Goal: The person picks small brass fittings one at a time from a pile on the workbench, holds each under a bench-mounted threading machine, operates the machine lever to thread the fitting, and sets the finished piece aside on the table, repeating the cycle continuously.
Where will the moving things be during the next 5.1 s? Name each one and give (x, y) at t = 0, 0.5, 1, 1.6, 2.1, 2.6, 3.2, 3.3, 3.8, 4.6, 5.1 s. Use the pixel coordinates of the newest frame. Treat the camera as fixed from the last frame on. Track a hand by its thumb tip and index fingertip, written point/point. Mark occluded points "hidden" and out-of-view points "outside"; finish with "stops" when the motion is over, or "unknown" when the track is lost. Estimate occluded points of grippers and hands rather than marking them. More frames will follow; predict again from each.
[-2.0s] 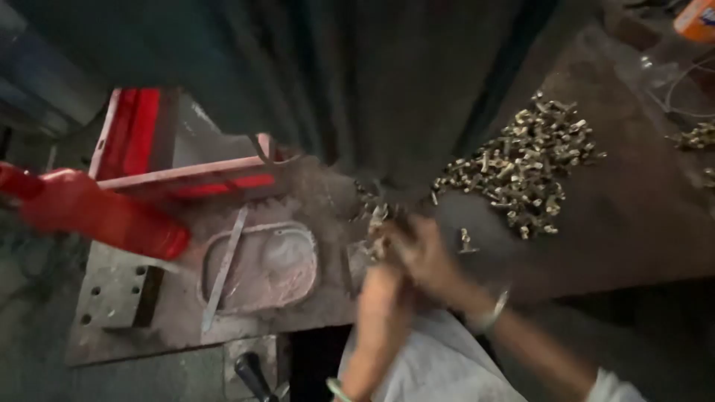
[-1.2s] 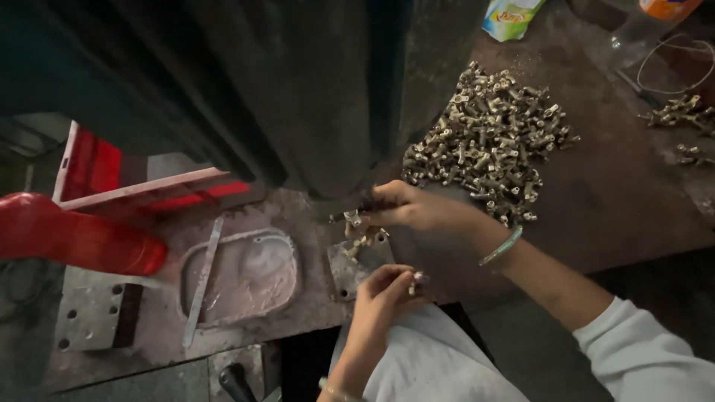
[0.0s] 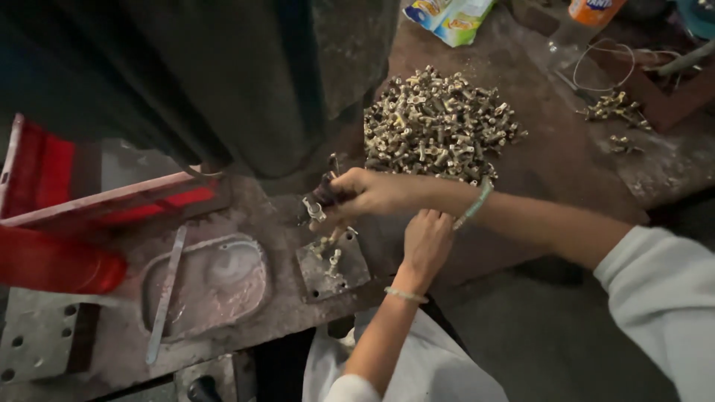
brass valve fitting: (321, 247) (321, 247) (321, 247) (321, 247) (321, 247) (321, 247) (317, 261) (316, 263) (313, 275) (334, 246) (334, 250)
small brass pin: hidden hidden (249, 296) (317, 290) (325, 281) hidden hidden hidden hidden hidden hidden
left hand: (450, 230)/(449, 223) (228, 306)/(230, 296) (241, 297)/(238, 288) (320, 311)/(316, 302) (333, 301)/(327, 292) (331, 291)/(327, 284) (329, 274)/(310, 240) (323, 262)/(310, 239) (308, 281)/(296, 271) (322, 269)/(315, 251) (314, 278)/(306, 258)
right hand: (331, 218)/(316, 219) (318, 231)/(311, 230) (321, 232)/(313, 233) (319, 229)/(311, 228) (318, 226)/(311, 228) (322, 228)/(313, 226) (320, 231)/(314, 230) (321, 226)/(312, 226) (322, 226)/(316, 226) (351, 274)/(356, 265) (366, 268)/(356, 254)

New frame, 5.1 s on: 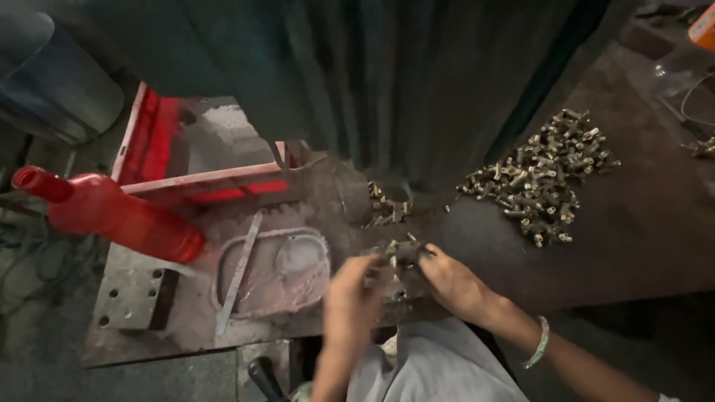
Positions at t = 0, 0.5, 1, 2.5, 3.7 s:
brass valve fitting: (394, 252) (391, 222) (398, 218) (390, 218) (390, 223)
left hand: (384, 278)/(380, 257) (358, 239)/(340, 221) (501, 237)/(515, 215) (433, 236)/(426, 229) (387, 311)/(394, 292)
right hand: (429, 276)/(421, 261) (396, 235)/(391, 235) (397, 231)/(390, 233) (401, 227)/(387, 226) (394, 232)/(387, 236)

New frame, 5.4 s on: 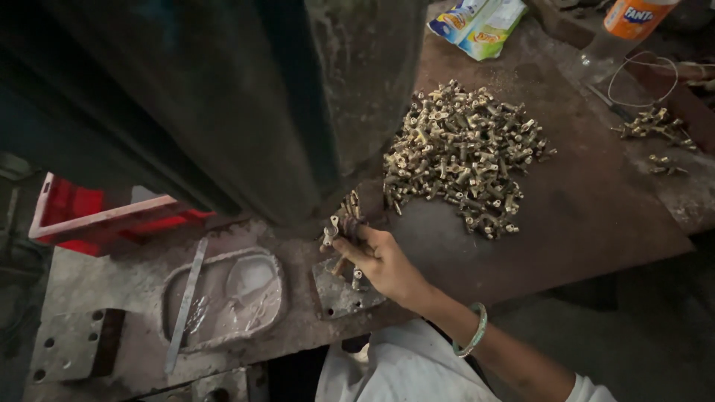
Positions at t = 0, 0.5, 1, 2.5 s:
brass valve fitting: (330, 273) (330, 273) (330, 273) (326, 290)
small brass pin: hidden (215, 308) (274, 301) hidden

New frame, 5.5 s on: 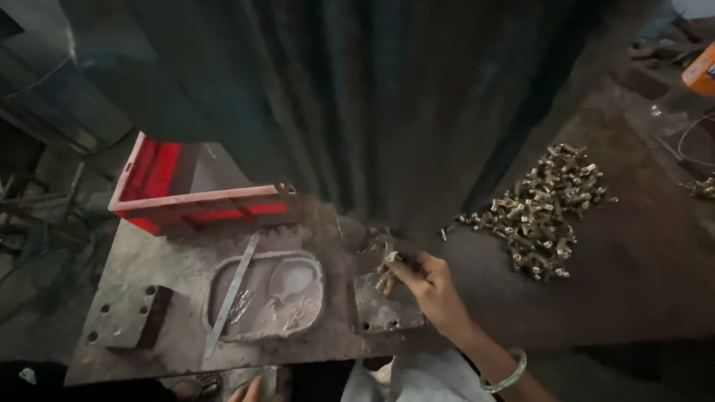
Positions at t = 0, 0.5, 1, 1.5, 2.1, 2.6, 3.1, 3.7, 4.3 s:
brass valve fitting: (391, 260) (379, 245) (381, 236) (387, 233) (388, 237) (387, 233) (390, 237) (397, 241) (390, 250)
brass valve fitting: hidden hidden hidden (455, 342) (440, 321) (438, 309) (390, 279) (392, 315) (392, 315)
left hand: (275, 382)/(261, 369) (427, 357)/(426, 330) (482, 224)/(482, 215) (442, 351)/(448, 332) (419, 320)/(420, 298) (413, 318)/(425, 298) (394, 305)/(395, 288) (380, 343)/(384, 321) (303, 308)/(302, 298)
right hand: (391, 261)/(382, 263) (388, 252)/(381, 259) (384, 251)/(378, 246) (373, 254)/(381, 248) (357, 259)/(380, 266) (357, 256)/(377, 261) (364, 262)/(375, 266) (368, 236)/(372, 240) (359, 243)/(367, 254)

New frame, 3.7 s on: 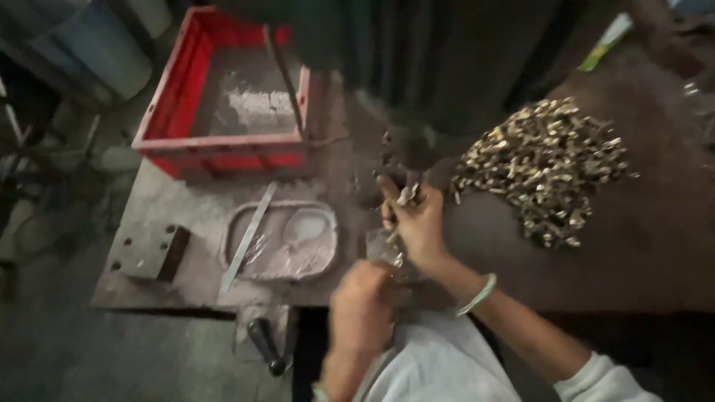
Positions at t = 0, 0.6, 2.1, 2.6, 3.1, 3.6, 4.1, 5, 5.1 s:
brass valve fitting: (408, 195) (400, 204) (406, 201) (399, 200) (406, 201) (415, 223) hidden hidden hidden
brass valve fitting: (392, 238) (392, 238) (388, 241) (370, 275) (358, 234) (371, 245) (392, 242) (400, 209) (402, 208)
left hand: (384, 293)/(389, 273) (312, 258)/(311, 249) (386, 260)/(379, 242) (368, 283)/(357, 264) (359, 252)/(338, 223) (383, 244)/(380, 223) (281, 202)/(263, 172) (392, 282)/(381, 259) (405, 298)/(395, 275)
right hand: (380, 188)/(383, 194) (371, 195)/(377, 207) (380, 192)/(389, 212) (379, 197)/(383, 198) (378, 197)/(386, 215) (413, 237)/(412, 226) (426, 276)/(417, 272) (375, 204)/(378, 206) (376, 204)/(380, 210)

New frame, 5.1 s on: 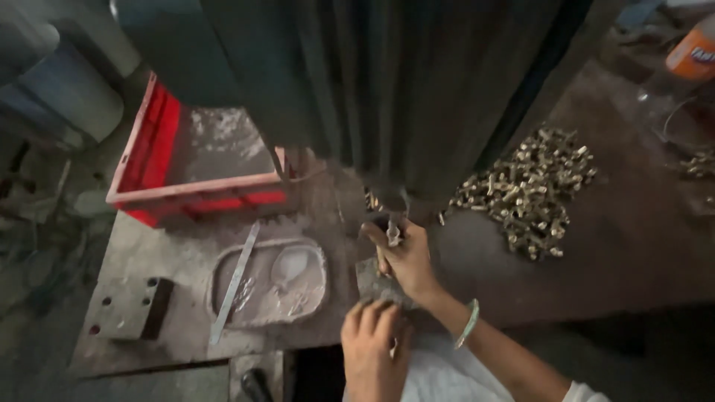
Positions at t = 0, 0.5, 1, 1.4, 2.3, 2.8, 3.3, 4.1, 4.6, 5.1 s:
brass valve fitting: (393, 232) (386, 233) (385, 217) (387, 221) (391, 226) (395, 223) (399, 229) stops
brass valve fitting: (396, 287) (396, 287) (396, 287) (396, 287) (396, 287) (396, 287) (396, 287) (396, 287) (381, 298) (369, 307)
brass valve fitting: hidden hidden (515, 229) (491, 318) (404, 265) (401, 296) stops
left hand: (404, 327)/(392, 304) (457, 262)/(455, 241) (506, 231)/(500, 225) (469, 308)/(480, 310) (398, 300)/(399, 271) (419, 322)/(425, 310) (319, 287)/(319, 277) (393, 317)/(386, 305) (393, 278)/(393, 261) (372, 315)/(361, 293)
right hand: (366, 231)/(370, 236) (364, 224)/(366, 233) (359, 216)/(366, 226) (360, 229)/(368, 237) (365, 246)/(382, 257) (365, 220)/(376, 231) (372, 219)/(385, 232) (370, 223)/(382, 238) stops

